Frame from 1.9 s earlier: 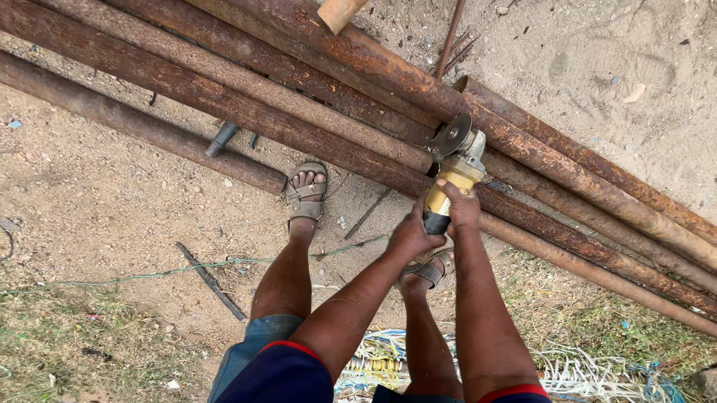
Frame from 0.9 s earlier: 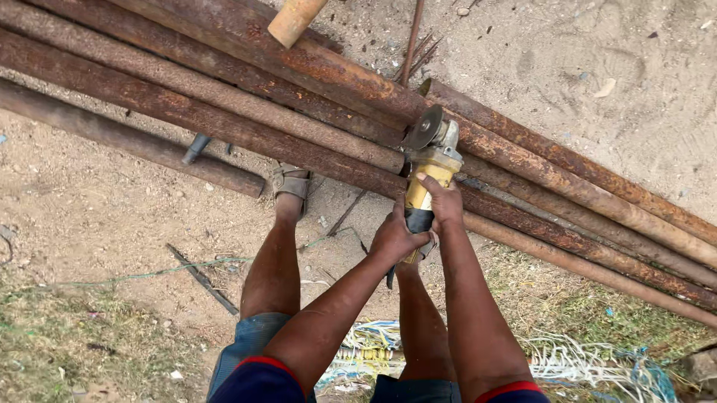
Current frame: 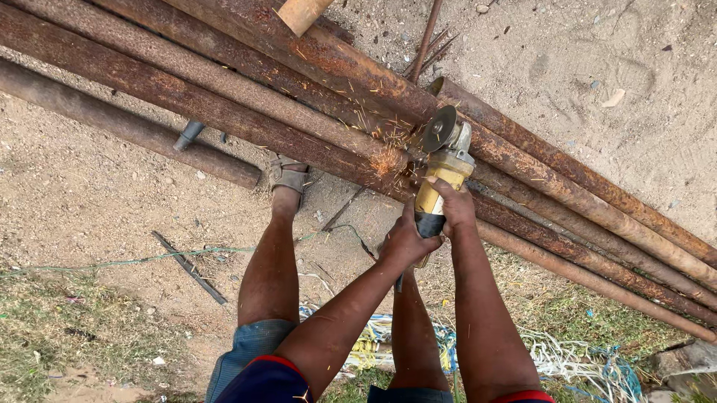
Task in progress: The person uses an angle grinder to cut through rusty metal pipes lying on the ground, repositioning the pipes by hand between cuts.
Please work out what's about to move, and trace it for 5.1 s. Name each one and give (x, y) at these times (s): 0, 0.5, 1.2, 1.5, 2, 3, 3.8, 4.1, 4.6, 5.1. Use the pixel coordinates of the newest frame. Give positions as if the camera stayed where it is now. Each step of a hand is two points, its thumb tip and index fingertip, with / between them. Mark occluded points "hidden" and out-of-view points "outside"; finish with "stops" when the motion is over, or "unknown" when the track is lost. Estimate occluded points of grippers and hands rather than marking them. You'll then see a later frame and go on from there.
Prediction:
yellow angle grinder: (444, 175) (444, 173) (446, 171) (446, 169) (447, 168) (450, 163) stops
left hand: (442, 242)/(409, 195) (440, 244)/(415, 196) (445, 241)/(411, 195) (444, 240)/(410, 193) (445, 237)/(414, 190) (450, 231)/(412, 188) (453, 229)/(414, 185) (458, 227)/(421, 191) (456, 229)/(419, 187) (466, 228)/(426, 192)
right hand: (432, 181)/(439, 174) (432, 179)/(440, 174) (435, 176)/(442, 172) (435, 175)/(442, 171) (435, 172)/(441, 169) (439, 167)/(444, 164) (441, 163)/(444, 161) stops

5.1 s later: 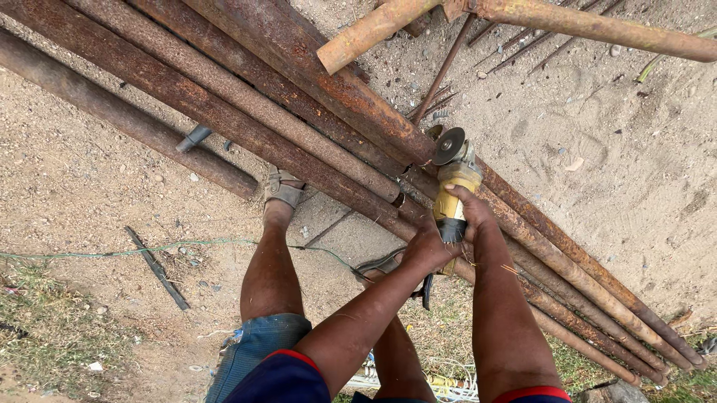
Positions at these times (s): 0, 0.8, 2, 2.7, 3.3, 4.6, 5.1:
yellow angle grinder: (456, 188) (459, 190) (456, 284) (458, 306) (455, 313) (441, 301) (441, 299)
long rusty pipe with orange patches: (420, 148) (420, 148) (420, 148) (414, 152) (391, 183) (386, 186) (387, 188)
left hand: (464, 251)/(428, 215) (474, 249)/(430, 205) (429, 335)/(430, 274) (393, 151)/(411, 125) (358, 160)/(381, 143) (356, 182)/(380, 150) (353, 172)/(380, 154)
right hand: (447, 188)/(445, 193) (455, 183)/(448, 191) (452, 285)/(442, 270) (469, 317)/(449, 285) (466, 324)/(443, 287) (450, 308)/(432, 279) (450, 308)/(432, 278)

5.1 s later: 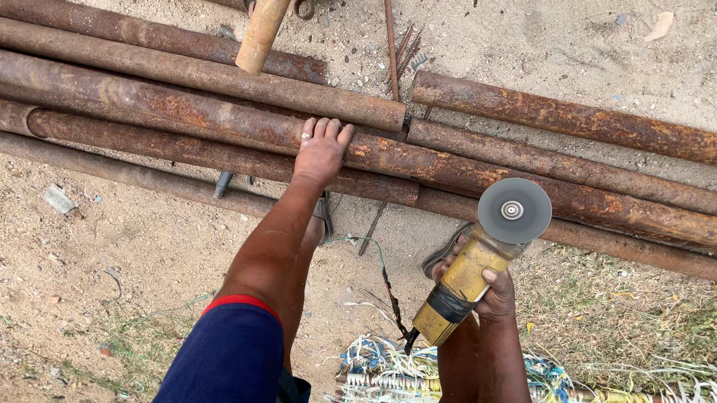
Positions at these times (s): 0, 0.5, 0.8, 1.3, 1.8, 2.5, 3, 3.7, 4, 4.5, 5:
yellow angle grinder: (477, 264) (483, 273) (482, 270) (484, 280) (468, 271) (425, 244) (400, 237) (400, 236) stops
left hand: (332, 154)/(350, 124) (345, 149)/(357, 128) (332, 150)/(343, 128) (334, 148)/(348, 125) (338, 147)/(346, 129) (417, 305)/(392, 256) (401, 299)/(379, 249) (394, 295)/(379, 247) (398, 295)/(380, 247) stops
right hand: (486, 272)/(464, 241) (490, 281)/(467, 247) (491, 280)/(473, 245) (491, 292)/(475, 251) (474, 281)/(460, 246) (421, 247)/(430, 232) (391, 239)/(403, 229) (392, 236)/(408, 227) stops

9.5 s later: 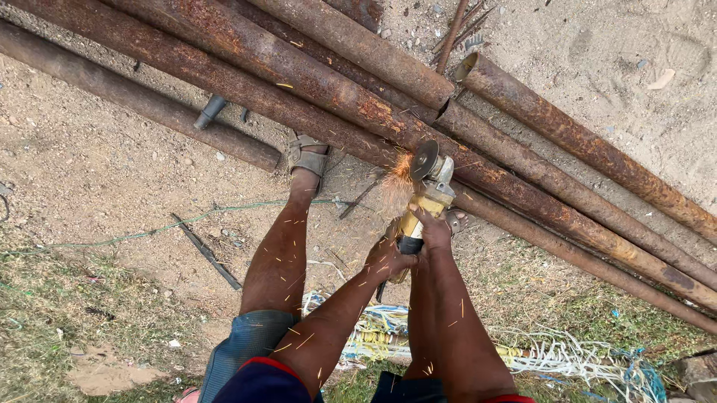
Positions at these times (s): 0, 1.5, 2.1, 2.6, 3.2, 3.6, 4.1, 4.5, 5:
yellow angle grinder: (425, 204) (425, 204) (427, 203) (428, 199) (429, 197) (431, 197) (432, 196) (442, 197) (489, 271)
long rusty pipe with orange patches: (417, 134) (417, 134) (417, 134) (417, 134) (417, 134) (417, 134) (417, 134) (417, 134) (482, 152)
left hand: (415, 263)/(397, 222) (420, 262)/(399, 218) (421, 261)/(405, 218) (422, 260)/(404, 215) (423, 257)/(407, 217) (425, 256)/(400, 212) (429, 255)/(403, 213) (437, 257)/(410, 207) (414, 151)/(431, 102)
right hand: (416, 208)/(427, 201) (415, 208)/(423, 201) (415, 206)/(423, 198) (418, 203)/(423, 197) (419, 202)/(422, 196) (421, 200)/(427, 194) (422, 199)/(426, 193) (432, 200)/(438, 192) (507, 276)/(482, 251)

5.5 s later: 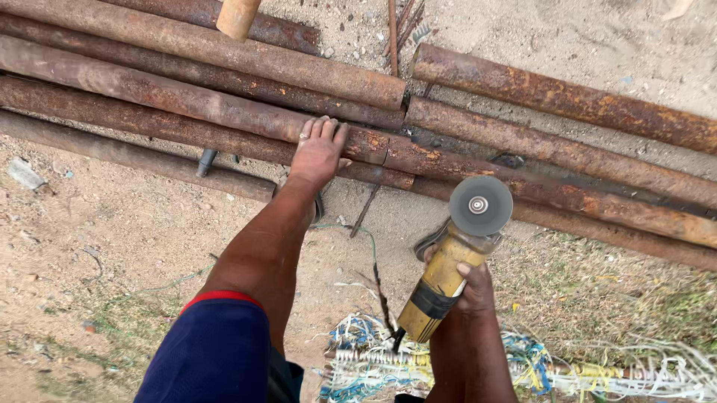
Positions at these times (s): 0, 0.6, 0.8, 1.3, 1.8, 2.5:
yellow angle grinder: (454, 262) (407, 218) (402, 213) (405, 210) (405, 211) (406, 205)
left hand: (339, 146)/(345, 117) (332, 132)/(332, 124) (332, 135)/(333, 132) (333, 135)/(335, 130) (331, 134)/(334, 127) (331, 134)/(333, 124)
right hand: (459, 265)/(443, 241) (400, 212)/(408, 205) (393, 207)/(404, 200) (393, 204)/(409, 205) (390, 204)/(408, 200) (392, 195)/(409, 194)

